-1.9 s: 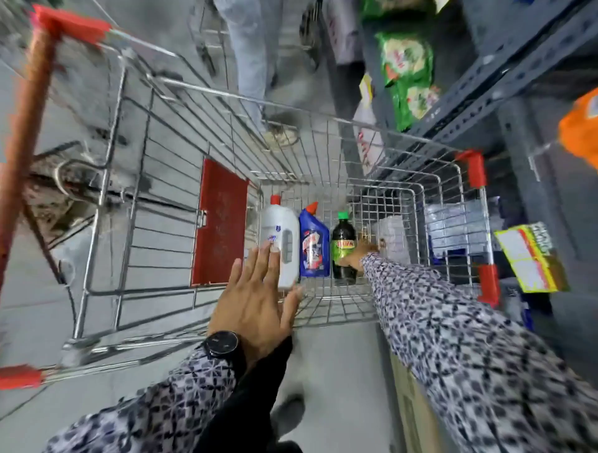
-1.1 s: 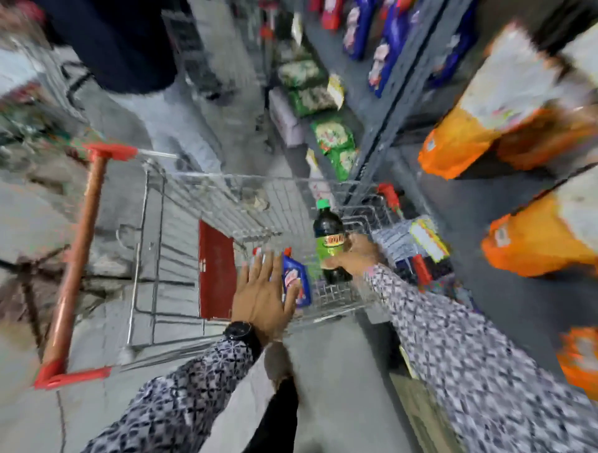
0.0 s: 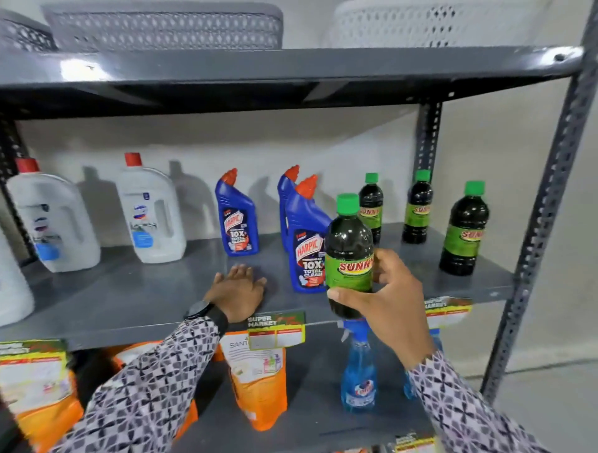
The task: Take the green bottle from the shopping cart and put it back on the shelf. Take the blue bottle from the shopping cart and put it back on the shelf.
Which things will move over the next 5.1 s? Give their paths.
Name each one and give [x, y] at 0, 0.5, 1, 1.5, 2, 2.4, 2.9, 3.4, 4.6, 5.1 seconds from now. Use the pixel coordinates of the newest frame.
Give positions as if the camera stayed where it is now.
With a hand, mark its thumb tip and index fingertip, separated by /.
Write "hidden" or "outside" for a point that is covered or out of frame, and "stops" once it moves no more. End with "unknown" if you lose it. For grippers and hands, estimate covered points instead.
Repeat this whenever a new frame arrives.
dark Sunny bottle with green label and cap: [349, 258] [378, 228] stops
blue Harpic bottle: outside outside outside outside outside outside outside [240, 302] [237, 236] hidden
left hand: [261, 280]/[250, 268] [260, 283]/[251, 268] [208, 358]/[188, 328] outside outside outside outside [211, 344]/[215, 310] [204, 258]/[199, 240] outside
right hand: [331, 294]/[357, 259] [364, 254]/[387, 237] [316, 322]/[316, 279] outside outside outside outside [261, 338]/[253, 312] [230, 272]/[252, 234] outside

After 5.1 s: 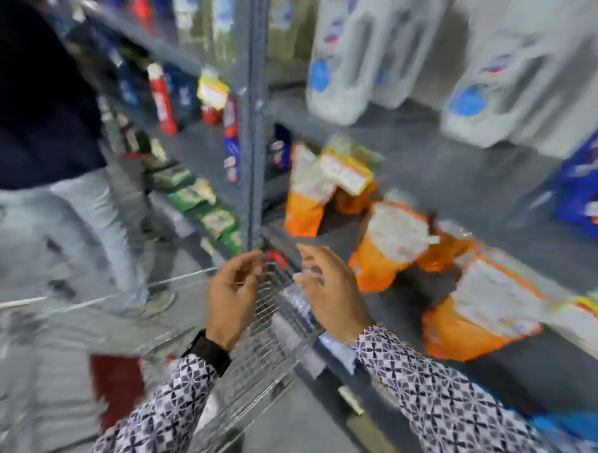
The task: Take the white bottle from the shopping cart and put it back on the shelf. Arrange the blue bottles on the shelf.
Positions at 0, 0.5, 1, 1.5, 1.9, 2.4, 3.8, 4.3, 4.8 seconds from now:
white Domex bottle with red cap: [207, 409] [189, 398] [194, 399] [206, 345] [338, 262] outside [472, 88] [474, 80] [474, 80]
left hand: [260, 272]/[263, 259] [169, 382]/[175, 382] [175, 396]/[178, 401] [186, 332]/[196, 340] [309, 256]/[331, 245] [596, 207]/outside [414, 131]/[439, 103] [426, 102]/[437, 67] [589, 204]/outside
right hand: [300, 273]/[298, 246] [208, 358]/[212, 356] [191, 377]/[202, 380] [215, 340]/[222, 342] [375, 287]/[371, 273] outside [437, 157]/[477, 135] [551, 168]/[594, 145] outside

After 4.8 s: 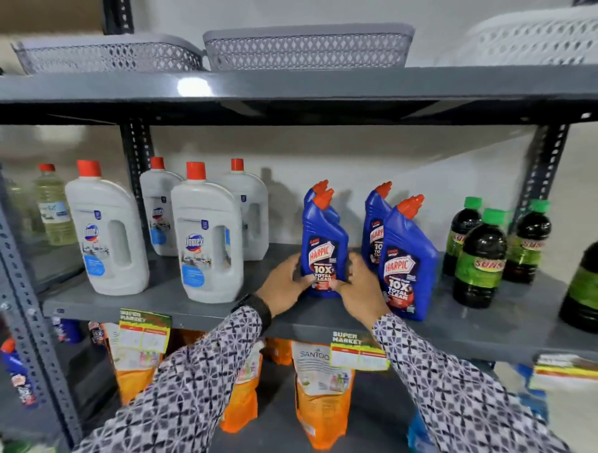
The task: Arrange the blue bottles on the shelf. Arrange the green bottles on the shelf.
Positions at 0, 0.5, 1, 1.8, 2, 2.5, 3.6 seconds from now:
dark Sunny bottle with green label and cap: [481, 261] [481, 261] [481, 261] [481, 261] [481, 261] [481, 261] [501, 272]
left hand: [311, 281]/[311, 263] [311, 290]/[309, 267] [306, 287]/[300, 257] [397, 294]/[391, 271] [395, 296]/[385, 271] [395, 292]/[379, 262] [498, 301]/[491, 266]
right hand: [329, 285]/[338, 262] [332, 294]/[345, 267] [339, 295]/[356, 263] [418, 303]/[417, 274] [418, 303]/[419, 275] [429, 302]/[426, 272] [510, 314]/[517, 276]

